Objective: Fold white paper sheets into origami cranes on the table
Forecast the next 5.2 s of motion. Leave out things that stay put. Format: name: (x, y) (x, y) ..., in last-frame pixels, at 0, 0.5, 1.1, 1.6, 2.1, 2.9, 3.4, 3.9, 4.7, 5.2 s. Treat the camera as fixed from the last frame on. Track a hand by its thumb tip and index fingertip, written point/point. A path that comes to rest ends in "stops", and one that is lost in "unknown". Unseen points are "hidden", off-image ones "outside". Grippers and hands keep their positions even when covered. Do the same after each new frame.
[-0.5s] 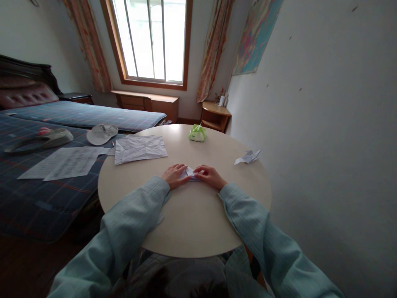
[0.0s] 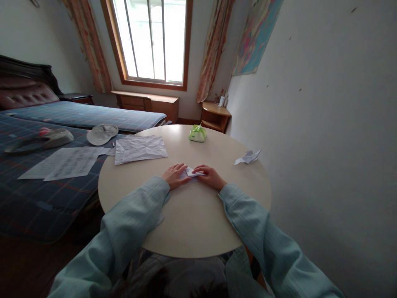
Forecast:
left hand: (190, 179)/(189, 167) (185, 175)/(189, 168) (185, 165)/(190, 163) (186, 165)/(188, 165) (185, 167)/(183, 168) (183, 168)/(184, 167) (182, 168)/(183, 167) (184, 168)/(186, 166) (183, 170)/(189, 165) (185, 171)/(190, 169)
right hand: (197, 177)/(193, 173) (196, 174)/(195, 165) (195, 170)/(193, 166) (196, 169)/(194, 166) (193, 176)/(190, 165) (192, 177)/(189, 165) (191, 178)/(190, 163) (193, 174)/(193, 162) (196, 171)/(195, 165) (196, 171)/(194, 170)

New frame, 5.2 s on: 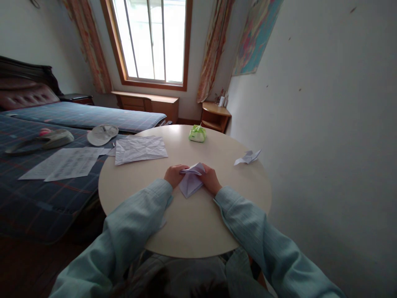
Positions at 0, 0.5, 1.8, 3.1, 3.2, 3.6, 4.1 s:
left hand: (185, 172)/(190, 170) (185, 171)/(191, 168) (185, 173)/(194, 168) (183, 173)/(189, 169) (182, 173)/(188, 169) (178, 174)/(186, 172) (176, 175)/(187, 174)

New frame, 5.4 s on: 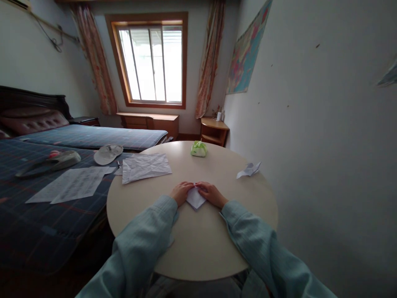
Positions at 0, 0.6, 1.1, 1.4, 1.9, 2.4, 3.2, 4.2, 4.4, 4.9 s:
partly folded white origami paper: (195, 197) (196, 196) (195, 196) (195, 194) (194, 193) (196, 187) (197, 187) (195, 188) stops
left hand: (187, 191)/(196, 187) (198, 197)/(195, 183) unknown
right hand: (199, 191)/(194, 187) (197, 192)/(194, 183) (198, 193)/(194, 185) (197, 190)/(194, 184) (198, 191)/(194, 185) (203, 184)/(198, 186) (206, 183)/(206, 182) (200, 186)/(201, 189) (200, 184)/(203, 186) (199, 186)/(200, 182)

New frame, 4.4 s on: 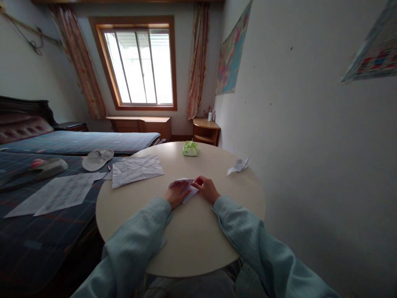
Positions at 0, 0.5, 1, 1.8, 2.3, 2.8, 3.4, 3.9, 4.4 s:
left hand: (190, 191)/(189, 183) (188, 188)/(189, 187) (188, 192)/(186, 195) (184, 193)/(188, 190) (184, 192)/(185, 192) (189, 196)/(189, 196) (193, 193)/(192, 195) (193, 191)/(192, 189) (191, 187)/(191, 187)

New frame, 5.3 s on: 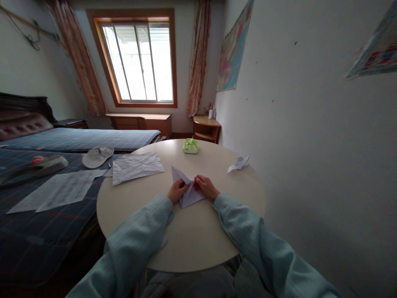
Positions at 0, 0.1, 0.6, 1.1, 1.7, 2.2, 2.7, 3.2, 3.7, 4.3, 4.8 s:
left hand: (191, 185)/(191, 183) (193, 186)/(193, 183) (191, 180)/(189, 182) (190, 182)/(191, 183) (189, 184)/(189, 182) (189, 188)/(188, 187) (189, 188)/(190, 183) (185, 183)/(187, 182) (183, 184)/(180, 182) (186, 186)/(184, 187) (184, 186)/(183, 185)
right hand: (194, 178)/(195, 185) (193, 179)/(195, 185) (194, 181)/(194, 186) (195, 184)/(194, 186) (192, 182)/(192, 181) (194, 183)/(192, 179) (194, 182)/(192, 183) (198, 181)/(198, 182) (193, 185)/(194, 185) stops

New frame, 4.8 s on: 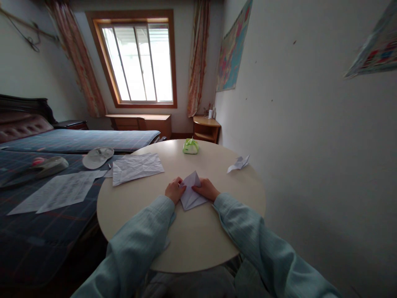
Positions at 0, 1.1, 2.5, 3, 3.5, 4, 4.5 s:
partly folded white origami paper: (192, 192) (193, 188) (196, 187) (196, 187) (195, 187) (197, 185) (196, 188)
left hand: (184, 186)/(183, 185) (186, 190)/(187, 182) (192, 194)/(193, 181) (191, 195)/(193, 180) (191, 192)/(192, 180) (195, 202)/(198, 191) (190, 188)/(191, 186)
right hand: (193, 187)/(194, 189) (195, 183)/(196, 183) stops

